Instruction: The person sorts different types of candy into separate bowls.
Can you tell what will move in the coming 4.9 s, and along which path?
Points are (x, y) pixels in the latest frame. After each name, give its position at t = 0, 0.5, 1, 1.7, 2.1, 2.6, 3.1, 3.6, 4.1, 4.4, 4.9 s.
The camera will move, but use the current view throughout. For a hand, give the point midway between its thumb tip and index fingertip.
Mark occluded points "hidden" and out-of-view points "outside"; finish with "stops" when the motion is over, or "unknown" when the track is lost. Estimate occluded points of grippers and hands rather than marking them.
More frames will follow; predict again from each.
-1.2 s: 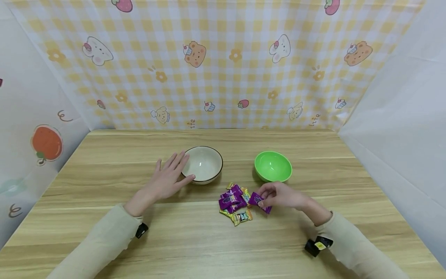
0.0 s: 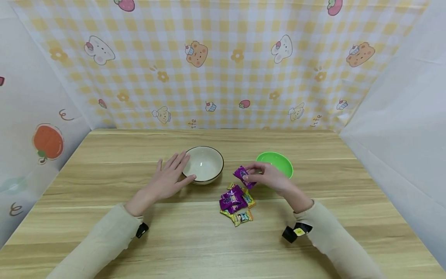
purple wrapped candy: (245, 177) (229, 168) (214, 162) (200, 172) stops
purple wrapped candy: (230, 201) (230, 201) (230, 201) (230, 201) (230, 201) (229, 201) (229, 200) (231, 198) (233, 195) (235, 193) (237, 182)
right hand: (241, 175) (225, 166) (216, 157) (231, 172) (228, 190) (225, 196) (225, 201) (228, 199) (230, 197) (232, 193) (234, 181)

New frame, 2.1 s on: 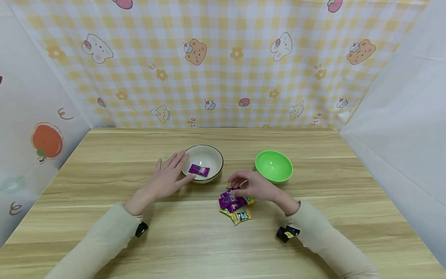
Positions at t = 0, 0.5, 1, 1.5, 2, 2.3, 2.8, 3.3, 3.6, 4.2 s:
purple wrapped candy: (229, 199) (229, 200) (229, 199) (231, 197) (233, 194) (234, 192) (237, 181) (235, 167) (231, 160) (219, 151)
right hand: (228, 189) (224, 195) (224, 200) (227, 198) (229, 196) (231, 192) (233, 180) (232, 165) (227, 158) (216, 150)

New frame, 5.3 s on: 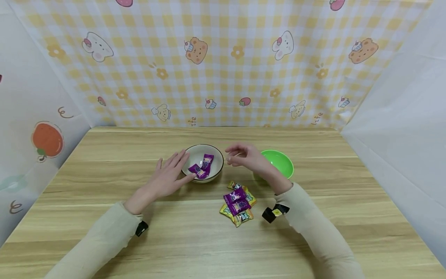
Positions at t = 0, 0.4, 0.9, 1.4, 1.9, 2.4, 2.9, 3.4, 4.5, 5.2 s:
purple wrapped candy: (234, 196) (234, 196) (234, 196) (234, 196) (235, 198) (237, 199) (237, 197) (238, 186) (220, 157) (209, 172)
right hand: (224, 156) (227, 172) (229, 188) (228, 194) (230, 199) (231, 201) (232, 198) (234, 184) (217, 153) (220, 153)

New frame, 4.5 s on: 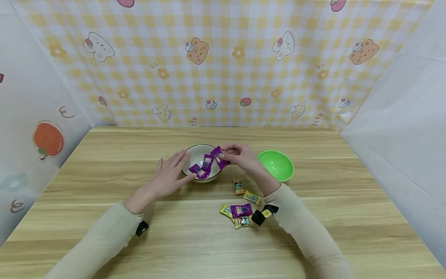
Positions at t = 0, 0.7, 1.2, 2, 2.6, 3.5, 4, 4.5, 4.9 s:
purple wrapped candy: (221, 157) (209, 173) stops
purple wrapped candy: (241, 210) (241, 210) (241, 210) (241, 210) (241, 211) (240, 210) (240, 204) (240, 192) (237, 176)
right hand: (218, 154) (220, 153) (227, 163) (236, 196) (236, 209) (237, 212) (237, 205) (236, 192) (235, 176)

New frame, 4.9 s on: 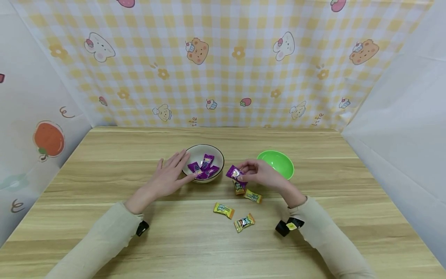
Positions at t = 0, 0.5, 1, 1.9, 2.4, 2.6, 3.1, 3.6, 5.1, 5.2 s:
purple wrapped candy: (237, 176) (230, 160) (215, 158) (208, 165) stops
right hand: (235, 176) (229, 159) (220, 153) (234, 150) (259, 159) (267, 163) (277, 167) (279, 170) (281, 168) unknown

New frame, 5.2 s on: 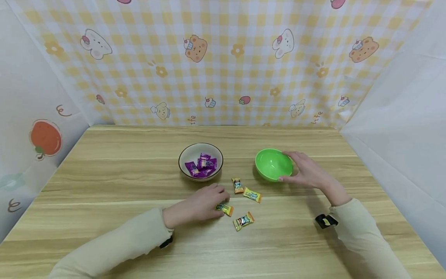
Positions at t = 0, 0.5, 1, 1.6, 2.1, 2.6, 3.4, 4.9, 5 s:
yellow wrapped candy: (223, 208) (224, 208) (229, 205) (242, 184) (253, 166) (263, 158) (269, 168) stops
left hand: (224, 210) (221, 211) (230, 208) (243, 187) (254, 168) (264, 159) (264, 178) (245, 220) (245, 220)

